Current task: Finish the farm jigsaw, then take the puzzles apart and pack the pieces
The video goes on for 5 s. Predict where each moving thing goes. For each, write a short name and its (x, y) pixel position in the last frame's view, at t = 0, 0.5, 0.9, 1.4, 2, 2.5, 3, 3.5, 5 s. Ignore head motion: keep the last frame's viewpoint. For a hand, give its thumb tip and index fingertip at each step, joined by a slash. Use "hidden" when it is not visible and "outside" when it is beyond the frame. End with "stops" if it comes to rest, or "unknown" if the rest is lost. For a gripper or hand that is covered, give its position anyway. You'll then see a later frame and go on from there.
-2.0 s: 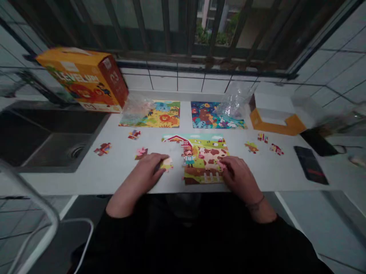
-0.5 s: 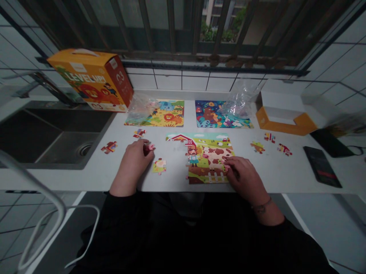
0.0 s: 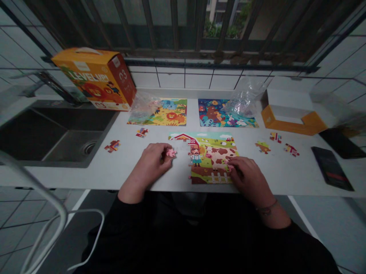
pink and brown pig corner piece: (170, 153) (160, 149) (158, 149) (158, 149) (158, 149) (158, 149) (158, 149) (158, 149) (166, 163)
left hand: (169, 157)/(171, 150) (161, 153)/(162, 149) (164, 167)/(163, 166) (168, 172)/(170, 169) (183, 176)/(187, 168) (189, 180)/(192, 175) (184, 183)/(191, 179) (185, 184)/(191, 180) (167, 158)/(167, 156)
right hand: (232, 169)/(228, 165) (237, 166)/(232, 161) (263, 164)/(258, 160) (235, 168)/(224, 162) (203, 176)/(206, 178) (203, 181)/(199, 177) (197, 188)/(191, 182) stops

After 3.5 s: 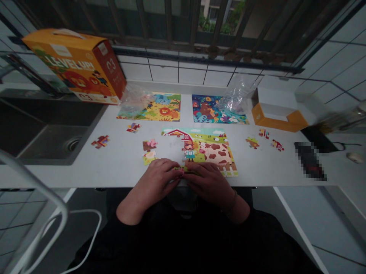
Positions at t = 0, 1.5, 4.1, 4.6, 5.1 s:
pink and brown pig corner piece: (150, 145) (159, 158) (168, 172) stops
cream and green puzzle piece: (149, 157) hidden (166, 153) (165, 159) (165, 160)
left hand: (179, 180)/(185, 175) (160, 154)/(160, 151) (163, 154)/(165, 149) (163, 157)/(166, 156) (164, 160)/(168, 158)

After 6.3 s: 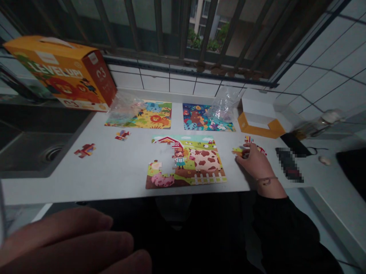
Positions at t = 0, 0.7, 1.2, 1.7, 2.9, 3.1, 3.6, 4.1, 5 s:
farm jigsaw puzzle: (192, 161) (192, 161) (192, 161) (192, 161) (193, 156) (199, 158) (201, 161) stops
yellow-green puzzle piece: (238, 151) (203, 165) (202, 169) (165, 170) (166, 171) (172, 172) (173, 171) (181, 168) (181, 168)
red barn window puzzle piece: (261, 151) (261, 151) (261, 151) (261, 151) (261, 151) (261, 151) (261, 151) (261, 151) (241, 148)
right hand: (238, 157)/(243, 147) (203, 171)/(203, 157) (203, 176)/(201, 160) (174, 172)/(167, 172) (173, 176)/(169, 173) (177, 176)/(174, 174) (177, 183)/(175, 178) (215, 160)/(212, 157) (236, 155)/(241, 147)

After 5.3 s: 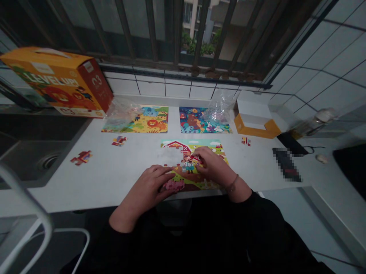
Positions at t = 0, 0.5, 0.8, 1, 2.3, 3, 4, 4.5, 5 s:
red barn window puzzle piece: (193, 159) (181, 160) (180, 160) (178, 160) (176, 160) (178, 157) (173, 155) (156, 151) (155, 152)
red and yellow striped puzzle piece: (246, 141) (246, 141) (246, 141) (246, 141) (246, 141) (246, 141) (238, 138) (185, 149) (174, 153)
left hand: (174, 188)/(178, 174) (174, 188)/(176, 176) (169, 183)/(170, 180) (167, 181)/(168, 182) (167, 181)/(167, 182) (172, 171)/(176, 166) (170, 158)/(172, 157) (153, 148)/(154, 147) (154, 150)/(155, 151)
right hand: (198, 165)/(192, 157) (183, 167)/(180, 157) (183, 166)/(180, 158) (178, 164)/(176, 161) (182, 166)/(177, 167) (232, 147)/(229, 145) (236, 143)/(243, 138) (192, 154)/(190, 147) (180, 157)/(181, 150)

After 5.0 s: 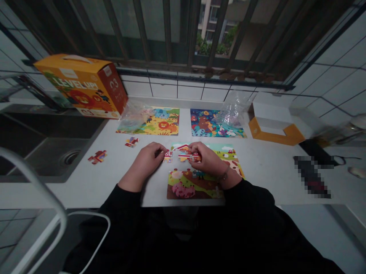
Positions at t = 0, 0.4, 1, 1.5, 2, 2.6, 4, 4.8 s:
red barn window puzzle piece: (168, 155) (168, 156) (168, 156) (169, 157) (176, 154) hidden (176, 152) (176, 152)
red, yellow and lilac puzzle piece: (132, 142) (132, 142) (132, 142) (132, 142) (132, 142) (132, 142) (174, 161) (177, 164)
left hand: (165, 152)/(166, 153) (184, 162)/(185, 159) (181, 159)/(184, 155) (169, 161)/(168, 155) (177, 159)/(178, 152) (179, 160)/(183, 156) (171, 164)/(171, 157) (176, 170)/(179, 166)
right hand: (192, 161)/(192, 154) (191, 160)/(193, 152) (191, 160)/(190, 160) (191, 159)/(191, 160) (190, 160)/(191, 160) (188, 165)/(185, 160) (193, 154)/(194, 154) (192, 157)/(193, 157)

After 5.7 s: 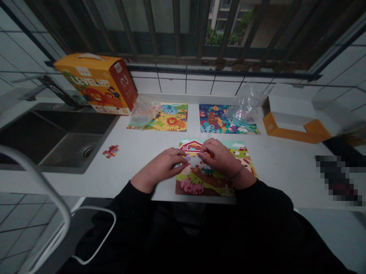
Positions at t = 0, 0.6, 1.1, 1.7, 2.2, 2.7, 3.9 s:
left hand: (186, 166)/(190, 164) (186, 165)/(189, 161) (186, 164)/(188, 156) (186, 165)/(186, 158) (184, 163)/(186, 157) (181, 166)/(187, 158) (120, 151)/(119, 152)
right hand: (200, 154)/(202, 156) (199, 156)/(199, 156) (193, 164)/(190, 159) (192, 165)/(187, 159) (191, 167)/(184, 166) (190, 169)/(184, 167) (213, 145)/(209, 146)

